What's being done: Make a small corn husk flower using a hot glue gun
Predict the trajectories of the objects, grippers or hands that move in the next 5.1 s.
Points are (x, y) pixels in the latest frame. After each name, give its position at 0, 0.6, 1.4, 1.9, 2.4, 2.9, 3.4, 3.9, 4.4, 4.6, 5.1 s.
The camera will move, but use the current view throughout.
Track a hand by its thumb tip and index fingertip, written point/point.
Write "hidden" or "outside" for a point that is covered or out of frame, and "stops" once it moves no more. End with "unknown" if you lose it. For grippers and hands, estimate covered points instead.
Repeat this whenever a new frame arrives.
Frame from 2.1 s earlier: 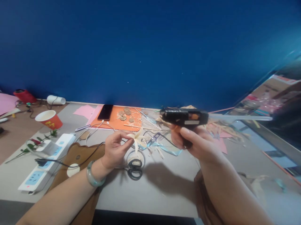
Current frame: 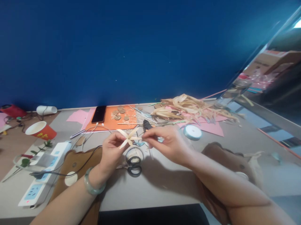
small corn husk flower: (128, 138) (132, 139) (139, 147) (139, 149) (138, 151) (139, 153) stops
left hand: (134, 140)/(125, 143) (134, 142)/(127, 143) (133, 146)/(131, 148) (132, 149)/(134, 150) (134, 150)/(133, 150) (134, 149)/(134, 151) (136, 150)/(135, 152) (136, 152)/(136, 153) (135, 150)/(135, 151) (136, 150)/(137, 149) (136, 150)/(139, 151)
right hand: (147, 137)/(143, 139) (140, 141)/(137, 142) (151, 142)/(150, 143) (147, 145)/(146, 149) (146, 146)/(146, 152) (148, 148)/(148, 153) (148, 150)/(150, 155) (149, 149)/(150, 156) (148, 147)/(148, 152) stops

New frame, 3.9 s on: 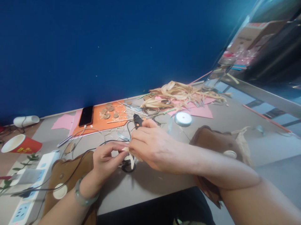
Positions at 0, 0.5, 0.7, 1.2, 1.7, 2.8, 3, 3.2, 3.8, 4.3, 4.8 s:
right hand: (136, 146)/(138, 153) (135, 144)/(136, 149) (135, 143)/(136, 148) (135, 144)/(137, 149) (133, 146)/(137, 150) (131, 143)/(131, 146) (131, 144)/(131, 148) stops

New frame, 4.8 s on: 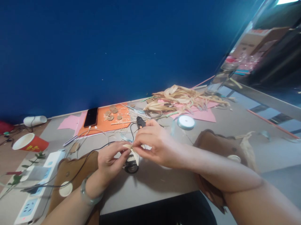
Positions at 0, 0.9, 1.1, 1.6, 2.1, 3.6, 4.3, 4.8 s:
small corn husk flower: (132, 149) (132, 150) (132, 150) (123, 137) (119, 134) (112, 126) (113, 125) (110, 124)
light blue ribbon with spool: hidden hidden hidden (137, 141) (137, 141) (137, 141) (127, 142) (147, 148)
left hand: (128, 150)/(132, 152) (129, 150)/(131, 151) (128, 150)/(131, 151) (124, 141)/(122, 142) (124, 137)/(118, 139) (118, 132)/(117, 133) (118, 130)/(117, 130) (115, 129)/(115, 131)
right hand: (135, 145)/(136, 150) (136, 145)/(138, 150) (136, 145)/(136, 150) (143, 138)/(145, 138) (128, 146)/(129, 140) (148, 117)/(147, 119) (132, 142)/(135, 141) (147, 147)/(145, 145)

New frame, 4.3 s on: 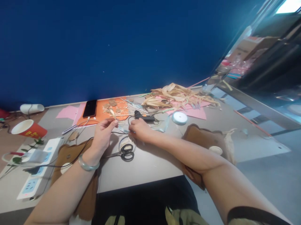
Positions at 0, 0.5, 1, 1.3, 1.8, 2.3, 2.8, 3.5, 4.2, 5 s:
light blue ribbon with spool: (125, 132) (144, 135) (141, 147) (141, 147) (141, 147) (145, 138) (148, 151) (146, 145) stops
left hand: (118, 120)/(117, 121) (115, 119)/(115, 121) (116, 120)/(115, 122) (117, 120)/(116, 122) (117, 120)/(116, 122) (117, 121)/(116, 122) (117, 120)/(117, 123) (117, 121)/(117, 123) (117, 121)/(117, 122) (122, 125)/(120, 126)
right hand: (130, 133)/(132, 132) (144, 135)/(142, 134) (150, 136)/(151, 134) (144, 135)/(149, 134) (148, 126)/(147, 125) (159, 136)/(157, 136) (165, 142)/(162, 143) (143, 135)/(138, 132) (165, 122)/(163, 124) (160, 123)/(153, 123)

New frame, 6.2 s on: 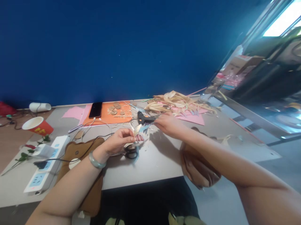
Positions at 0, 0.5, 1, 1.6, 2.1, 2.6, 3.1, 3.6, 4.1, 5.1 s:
small corn husk flower: (136, 130) (131, 125) (119, 115) (117, 115) (117, 114) (118, 115) (119, 116) (120, 117) (124, 120) (119, 117)
light blue ribbon with spool: (145, 129) (149, 126) (131, 128) (129, 128) (142, 142) (147, 143) (145, 143) (134, 134) (149, 136) (151, 135)
left hand: (137, 139)/(135, 139) (133, 132)/(133, 134) (124, 121)/(122, 124) (123, 120)/(122, 122) (121, 120)/(121, 122) (122, 121)/(121, 122) (123, 121)/(122, 123) (124, 121)/(124, 124) (127, 125)/(127, 129) (122, 123)/(122, 124)
right hand: (155, 123)/(156, 127) (163, 123)/(160, 117) (137, 144)/(136, 139) (122, 138)/(125, 142) (163, 121)/(166, 125) (217, 106)/(219, 108) (164, 117)/(157, 114) (137, 126)/(132, 127) (135, 120)/(134, 120) (143, 122)/(141, 125)

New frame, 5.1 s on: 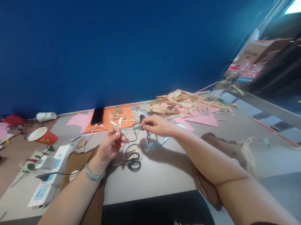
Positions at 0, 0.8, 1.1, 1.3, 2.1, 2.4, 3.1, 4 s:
small corn husk flower: (117, 126) (116, 123) (117, 125) (113, 122) (117, 124) (122, 126) (130, 132) (121, 123)
light blue ribbon with spool: (152, 144) (126, 128) (129, 127) (142, 146) (143, 146) (133, 144) (147, 145) (145, 148)
left hand: (120, 132)/(121, 133) (120, 130)/(120, 133) (121, 131)/(122, 132) (117, 128)/(119, 129) (122, 131)/(123, 133) (125, 133)/(126, 136) (130, 135)/(129, 137) (124, 128)/(126, 132)
right hand: (144, 128)/(142, 131) (124, 145)/(125, 141) (127, 140)/(132, 142) (149, 120)/(153, 123) (143, 122)/(140, 109) (134, 134)/(127, 127) (137, 120)/(140, 123) (133, 130)/(136, 130)

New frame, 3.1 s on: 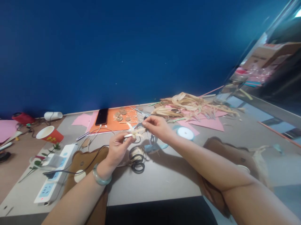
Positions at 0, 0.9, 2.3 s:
small corn husk flower: (135, 133) (126, 124) (136, 130)
left hand: (135, 137)/(134, 139) (129, 130)/(130, 133) (135, 136)/(134, 133)
right hand: (142, 122)/(145, 125) (138, 132)/(141, 132) (137, 133)/(138, 136)

